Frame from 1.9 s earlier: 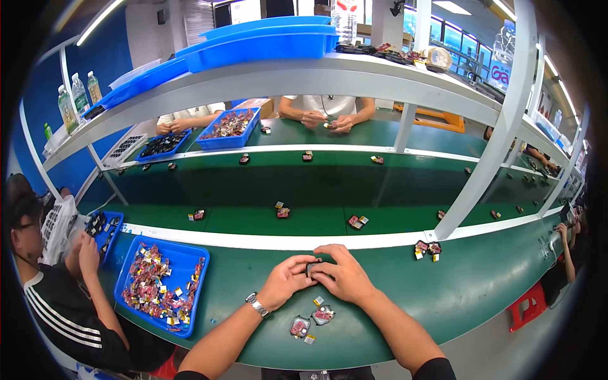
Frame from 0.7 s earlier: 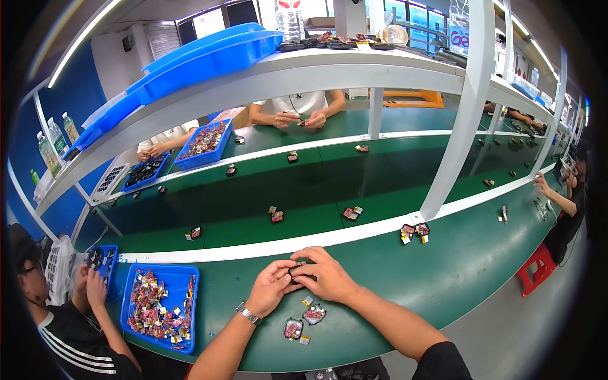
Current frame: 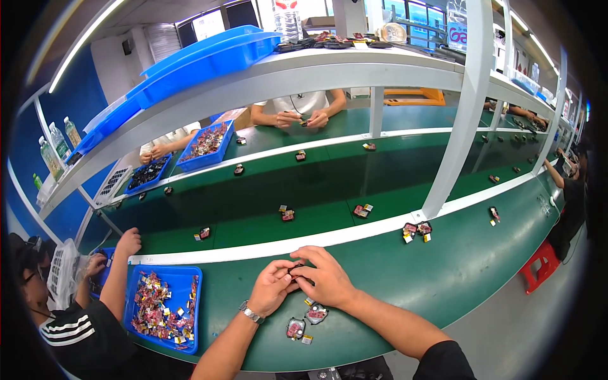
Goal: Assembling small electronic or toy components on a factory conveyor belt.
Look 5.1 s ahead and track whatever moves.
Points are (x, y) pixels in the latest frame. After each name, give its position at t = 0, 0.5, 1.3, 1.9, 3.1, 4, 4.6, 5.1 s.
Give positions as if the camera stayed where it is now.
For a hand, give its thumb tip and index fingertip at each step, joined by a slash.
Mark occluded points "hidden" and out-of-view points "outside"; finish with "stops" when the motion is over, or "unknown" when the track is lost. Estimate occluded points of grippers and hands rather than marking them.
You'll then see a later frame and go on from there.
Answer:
black component with red circuit board: (295, 271) (296, 267) (285, 270) (285, 271) hidden (378, 199) stops
black component with red circuit board: (288, 216) (288, 216) (288, 216) (288, 216) (288, 216) (288, 216) (288, 216) (347, 204)
black component with red board and white tag: (494, 214) (494, 214) (494, 214) (494, 214) (494, 214) (491, 223) (340, 288) (350, 279)
left hand: (290, 275)/(292, 264) (288, 272)/(293, 262) (288, 272)/(291, 260) (288, 272)/(292, 260) (287, 272)/(291, 260) (294, 276)/(298, 270) (305, 278)/(311, 274) (301, 273)/(308, 269)
right hand: (300, 279)/(294, 273) (298, 278)/(291, 272) (300, 276)/(297, 269) (300, 276)/(296, 269) (343, 207)/(348, 199) (485, 224)/(487, 222) (345, 295)/(342, 279) (346, 209)/(357, 195)

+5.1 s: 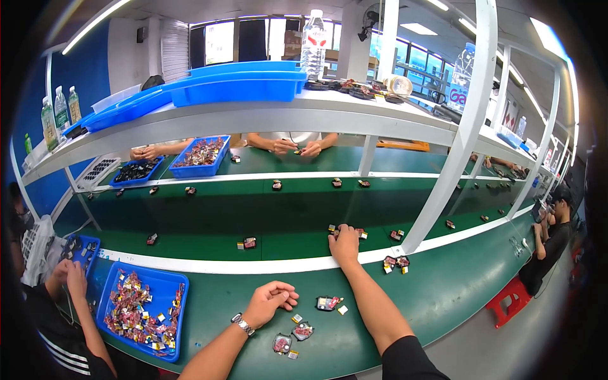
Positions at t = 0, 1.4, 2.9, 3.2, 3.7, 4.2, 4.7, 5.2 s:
black component with red circuit board: (336, 234) (282, 289) (283, 286) (282, 286) (282, 286) (281, 286) (282, 285) (279, 282)
left hand: (285, 293)/(291, 290) (275, 291)/(280, 280) (275, 291)/(279, 282) (274, 291)/(278, 281) (274, 290)/(277, 278) (273, 289)/(279, 279) (274, 291)/(280, 280) (272, 287)/(275, 275)
right hand: (327, 239)/(339, 227) (289, 294)/(285, 288) (282, 295)/(278, 290) (282, 295)/(278, 288) (286, 292)/(283, 286) (284, 291)/(281, 285) (284, 290)/(283, 287) (280, 292)/(277, 279)

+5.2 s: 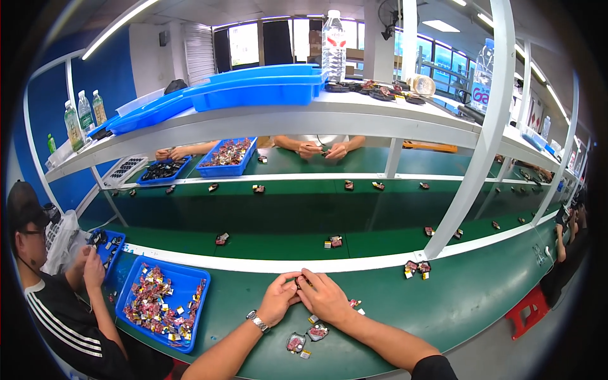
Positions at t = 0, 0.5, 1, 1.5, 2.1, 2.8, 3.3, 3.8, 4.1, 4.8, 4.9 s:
black component with red circuit board: (298, 282) (362, 235) (373, 240) stops
black component with red circuit board: (336, 241) (336, 241) (349, 242) (300, 297) (298, 290) (302, 289) (308, 289) stops
left hand: (296, 286)/(300, 275) (297, 284)/(302, 272) (297, 284)/(304, 275) (296, 286)/(308, 286) (297, 288)/(304, 280) (300, 297)/(307, 282) (299, 293)/(306, 283) stops
right hand: (303, 292)/(301, 279) (368, 238)/(370, 230) (348, 247)/(359, 235) (315, 301)/(307, 279) (311, 298)/(309, 288) (307, 298)/(307, 293) stops

